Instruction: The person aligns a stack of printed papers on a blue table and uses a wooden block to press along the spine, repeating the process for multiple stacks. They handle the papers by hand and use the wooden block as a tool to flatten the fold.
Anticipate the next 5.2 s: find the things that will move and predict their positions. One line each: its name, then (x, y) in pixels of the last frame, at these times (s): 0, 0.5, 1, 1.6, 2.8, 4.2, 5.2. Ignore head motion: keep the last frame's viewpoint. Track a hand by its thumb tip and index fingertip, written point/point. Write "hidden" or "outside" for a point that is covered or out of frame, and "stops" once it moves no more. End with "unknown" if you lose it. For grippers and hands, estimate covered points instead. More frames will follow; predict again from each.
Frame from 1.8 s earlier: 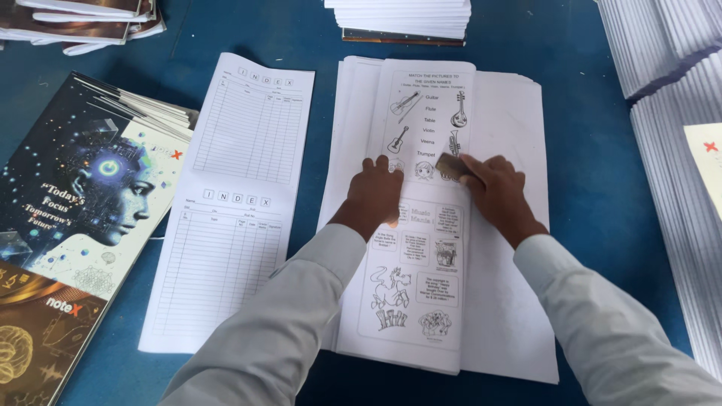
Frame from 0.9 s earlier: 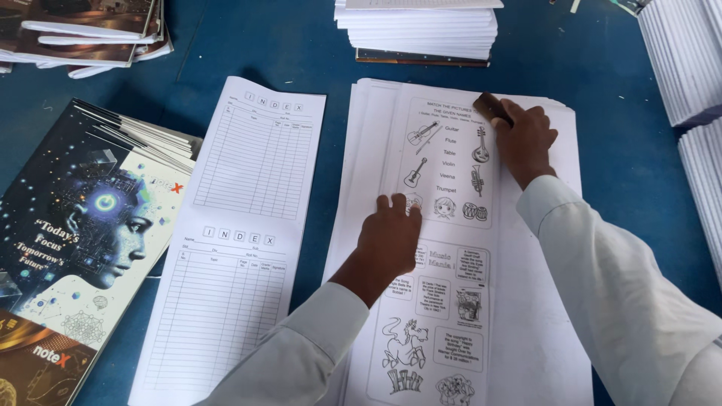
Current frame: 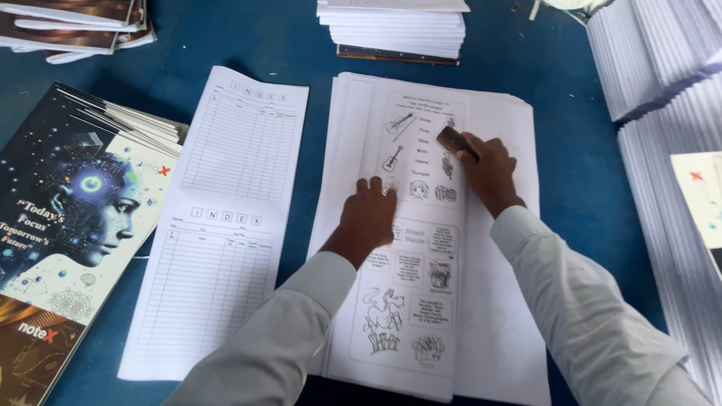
dark wooden block: (456, 143) (456, 203) (453, 244) (451, 247) (436, 390) (554, 303) (558, 339)
printed paper sheets with index page: (411, 231) (409, 226) (412, 224) (409, 233) (410, 234) (409, 226) (354, 198)
left hand: (381, 232)/(389, 191) (390, 232)/(389, 191) (384, 217)/(383, 190) (382, 299)/(394, 218) (382, 293)/(390, 216) (461, 265)/(439, 217) (359, 145)/(347, 146)
right hand: (461, 153)/(466, 135) (462, 210)/(467, 191) (459, 252)/(460, 230) (456, 251)/(458, 230) (447, 389)/(430, 363) (557, 285)/(566, 268) (367, 239)/(353, 242)

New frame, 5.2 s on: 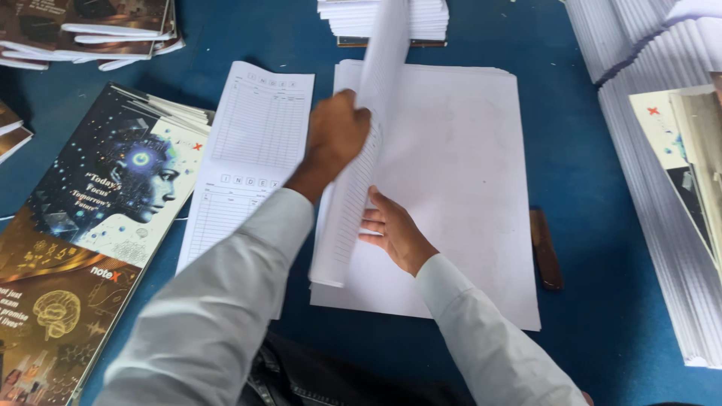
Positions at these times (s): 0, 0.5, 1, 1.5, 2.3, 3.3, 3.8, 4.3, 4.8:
printed paper sheets with index page: (361, 152) (259, 170) (239, 188) (246, 183) stops
left hand: (363, 110)/(353, 113) (230, 138)/(235, 134) (201, 176)/(196, 166) (227, 170)/(220, 157) (341, 215)/(327, 200) (341, 214)/(328, 202) (340, 215)/(328, 202) (341, 214)/(327, 201) (340, 202)/(326, 219)
right hand: (374, 191)/(363, 203) (298, 230)/(302, 229) (278, 263)/(280, 259) (363, 227)/(364, 222) (541, 191)/(538, 184) (538, 224)/(536, 229) (527, 228)/(534, 230) (519, 220)/(528, 220) (525, 224)/(525, 216)

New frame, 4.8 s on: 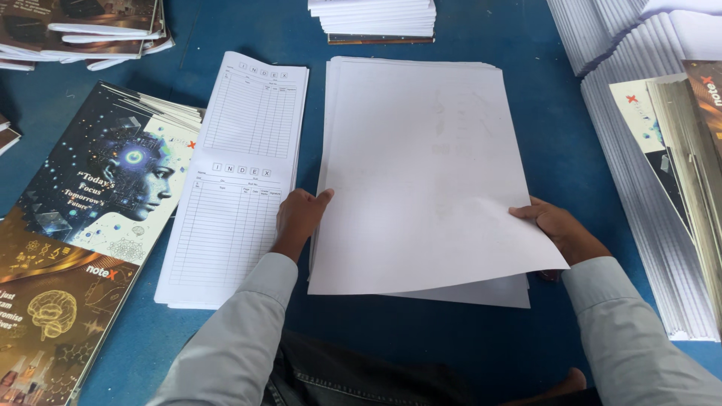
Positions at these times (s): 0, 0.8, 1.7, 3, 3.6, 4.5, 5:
printed paper sheets with index page: (426, 180) (425, 181) (439, 183) (443, 185) (421, 183) (427, 179) (425, 177)
left hand: (332, 192)/(318, 210) (325, 195)/(325, 198) (346, 191)/(340, 182) (354, 190)/(349, 186) (362, 193)/(355, 180) (381, 189)/(379, 189) (397, 191)/(378, 191)
right hand: (510, 208)/(510, 202) (510, 211)/(508, 207) (531, 203)/(535, 197) (524, 166)/(530, 174) (425, 178)/(431, 182) (397, 177)/(404, 182) (393, 174)/(398, 183)

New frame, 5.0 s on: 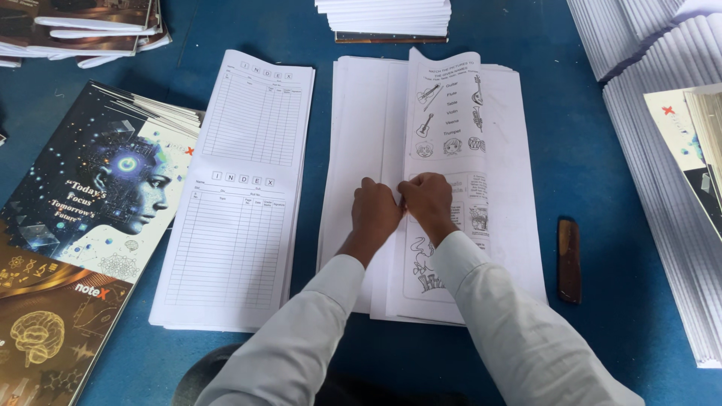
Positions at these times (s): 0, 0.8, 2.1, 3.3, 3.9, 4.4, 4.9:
dark wooden block: (569, 261) (569, 261) (569, 261) (569, 261) (569, 261) (574, 270) (484, 183)
left hand: (407, 204)/(386, 203) (387, 207)/(381, 200) (379, 210)/(380, 208) (409, 216)/(398, 192) (406, 213)/(399, 185) (404, 211)/(401, 178) (403, 207)/(405, 185)
right hand: (403, 186)/(408, 195) (463, 191)/(482, 164) (461, 191)/(480, 164) (455, 192)/(477, 165) (555, 224)/(579, 213) (561, 262)/(580, 260) (496, 191)/(480, 175)

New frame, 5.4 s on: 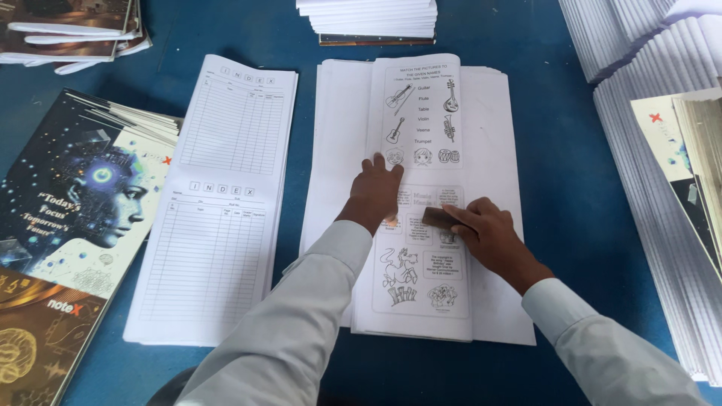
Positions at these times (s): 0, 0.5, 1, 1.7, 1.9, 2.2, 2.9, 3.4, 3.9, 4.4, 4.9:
dark wooden block: (447, 220) (455, 163) (455, 92) (451, 51) (449, 62) (452, 97) (457, 187) (461, 193) (464, 236) (467, 297) (473, 338)
left hand: (389, 224)/(394, 172) (391, 211)/(405, 175) (393, 209)/(406, 173) (390, 202)/(400, 169) (391, 204)/(400, 172) (396, 203)/(405, 173) (395, 202)/(390, 191) (391, 214)/(394, 189) (388, 216)/(392, 185) stops
right hand: (454, 229)/(445, 209) (463, 176)/(458, 156) (461, 109)/(462, 91) (456, 70)/(462, 54) (455, 80)/(459, 64) (457, 113)/(458, 94) (463, 197)/(457, 178) (465, 198)/(461, 178) (467, 239)/(460, 219) (470, 301)/(457, 280) (477, 338)/(461, 320)

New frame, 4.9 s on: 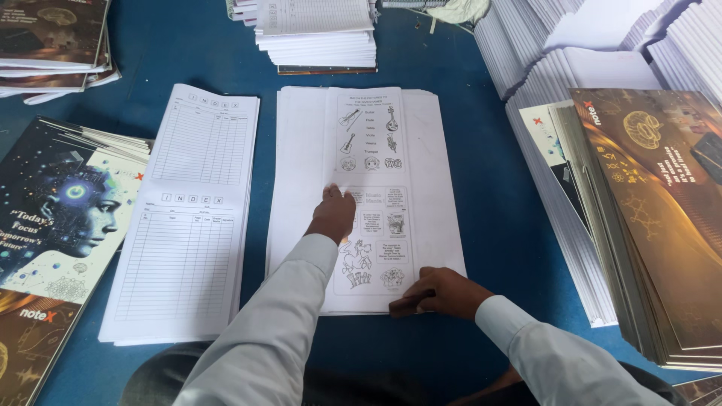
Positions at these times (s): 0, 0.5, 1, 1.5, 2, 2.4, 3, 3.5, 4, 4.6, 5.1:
dark wooden block: (410, 304) (466, 226) (478, 210) (457, 217) stops
printed paper sheets with index page: (367, 195) (369, 194) (367, 193) (358, 192) (305, 168) (225, 190) (193, 198) (185, 202) (179, 201) stops
left hand: (342, 220)/(344, 192) (351, 223)/(351, 206) (415, 217)/(396, 181) (398, 190)/(396, 188) (300, 155)/(313, 134) (204, 169)/(209, 150) (155, 190)/(161, 173) (130, 199)/(131, 180) (281, 218)/(278, 223) (286, 218)/(278, 217) (294, 212)/(278, 208)
right hand: (417, 309)/(404, 297) (463, 224)/(463, 214) (474, 219)/(483, 211) (426, 235)/(429, 209) (423, 238)/(427, 213) (424, 240)/(427, 215) (423, 239)/(427, 215) (427, 240)/(430, 215) (443, 226)/(460, 213) (448, 228)/(459, 222) (440, 225)/(446, 226)

